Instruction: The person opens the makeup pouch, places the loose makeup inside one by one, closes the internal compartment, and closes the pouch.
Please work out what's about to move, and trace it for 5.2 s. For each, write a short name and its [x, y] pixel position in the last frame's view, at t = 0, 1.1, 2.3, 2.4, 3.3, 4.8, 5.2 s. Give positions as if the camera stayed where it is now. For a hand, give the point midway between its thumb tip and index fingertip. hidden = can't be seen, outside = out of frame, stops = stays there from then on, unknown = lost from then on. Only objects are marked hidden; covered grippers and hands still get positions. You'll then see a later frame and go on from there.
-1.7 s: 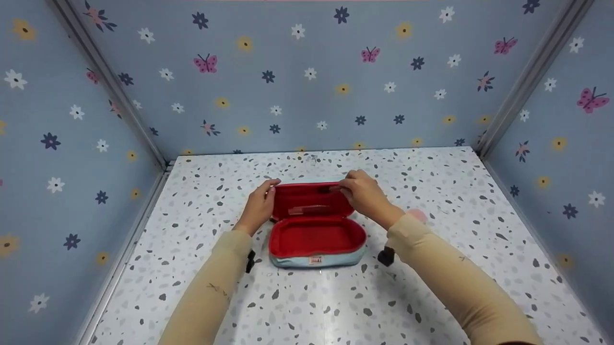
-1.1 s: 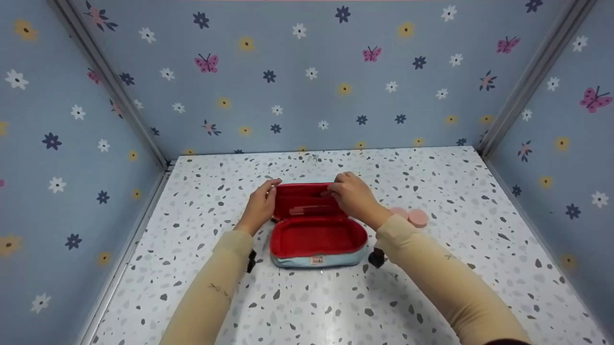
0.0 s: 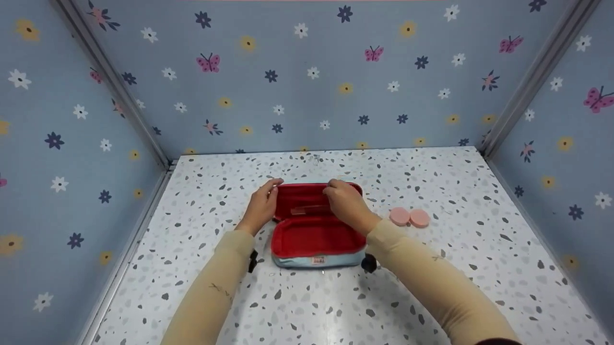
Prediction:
round pink makeup jar: [399, 216] [399, 216] [399, 216] [399, 216] [399, 216] [387, 213] [371, 217]
right hand: [318, 189] [335, 188] [364, 193] [366, 193] [385, 201] [375, 208] [360, 213]

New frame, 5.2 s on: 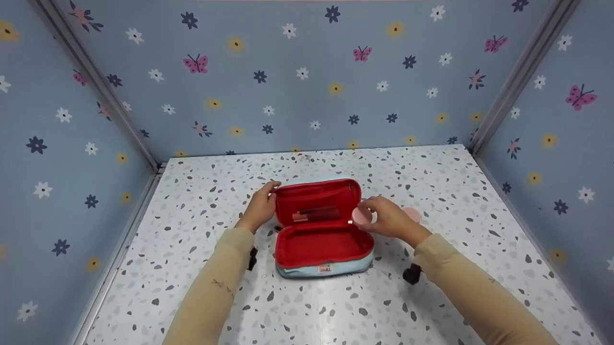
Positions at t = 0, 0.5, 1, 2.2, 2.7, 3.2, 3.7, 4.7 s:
round pink makeup jar: [362, 217] [351, 223] [334, 227] [308, 244] stops
right hand: [351, 212] [339, 220] [323, 223] [297, 241] [300, 245] [307, 227] [329, 214] [369, 203]

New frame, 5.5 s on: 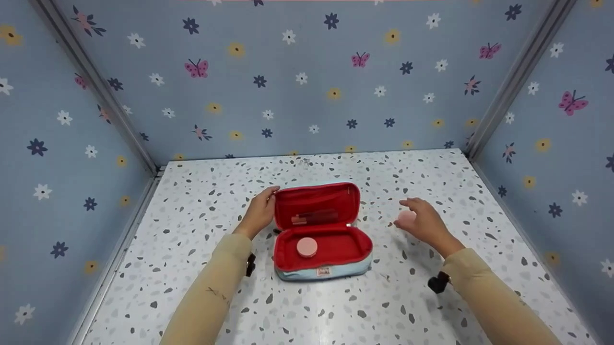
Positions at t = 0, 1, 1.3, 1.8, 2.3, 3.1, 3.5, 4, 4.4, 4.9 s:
round pink makeup jar: [407, 219] [405, 219] [405, 219] [401, 219] [394, 222] [376, 224] [367, 227] [354, 229] [345, 230] [336, 236]
right hand: [391, 207] [395, 211] [395, 211] [390, 212] [382, 216] [365, 219] [356, 223] [342, 223] [333, 225] [325, 232]

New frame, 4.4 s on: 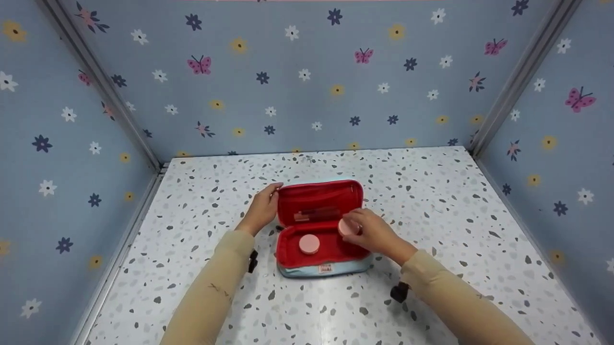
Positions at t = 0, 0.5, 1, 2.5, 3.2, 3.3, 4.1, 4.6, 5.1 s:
round pink makeup jar: [347, 227] [338, 233] [336, 239] stops
right hand: [336, 222] [327, 229] [325, 235] [335, 201] [343, 189] stops

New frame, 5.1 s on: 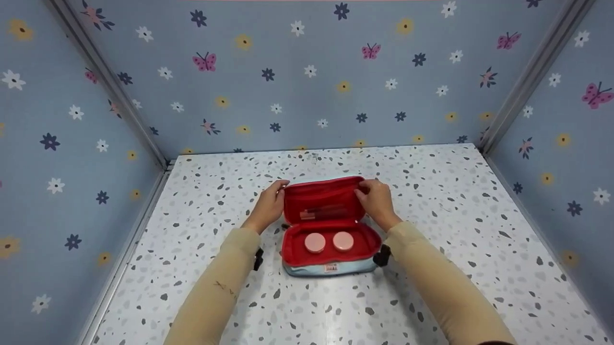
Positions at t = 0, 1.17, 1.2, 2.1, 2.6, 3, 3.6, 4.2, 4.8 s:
right hand: [350, 182] [345, 187] [344, 187] [332, 189] [322, 191] [311, 193] [295, 197] [284, 198] [294, 195]

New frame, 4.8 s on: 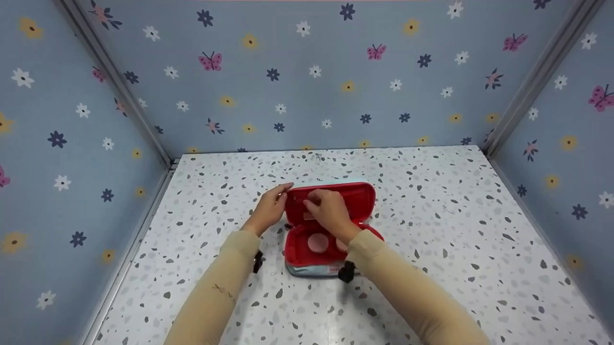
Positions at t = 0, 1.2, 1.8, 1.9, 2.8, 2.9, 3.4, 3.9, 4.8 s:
light blue makeup pouch with red lining: [332, 230] [333, 230] [333, 231] [333, 231] [334, 236] [334, 237] [335, 243] stops
left hand: [284, 183] [285, 183] [285, 185] [285, 186] [286, 205] [286, 210] [286, 226] [287, 233] [289, 235]
right hand: [297, 195] [358, 184] [365, 187] [365, 187] [362, 201] [363, 205] [365, 221] [367, 238] [366, 244]

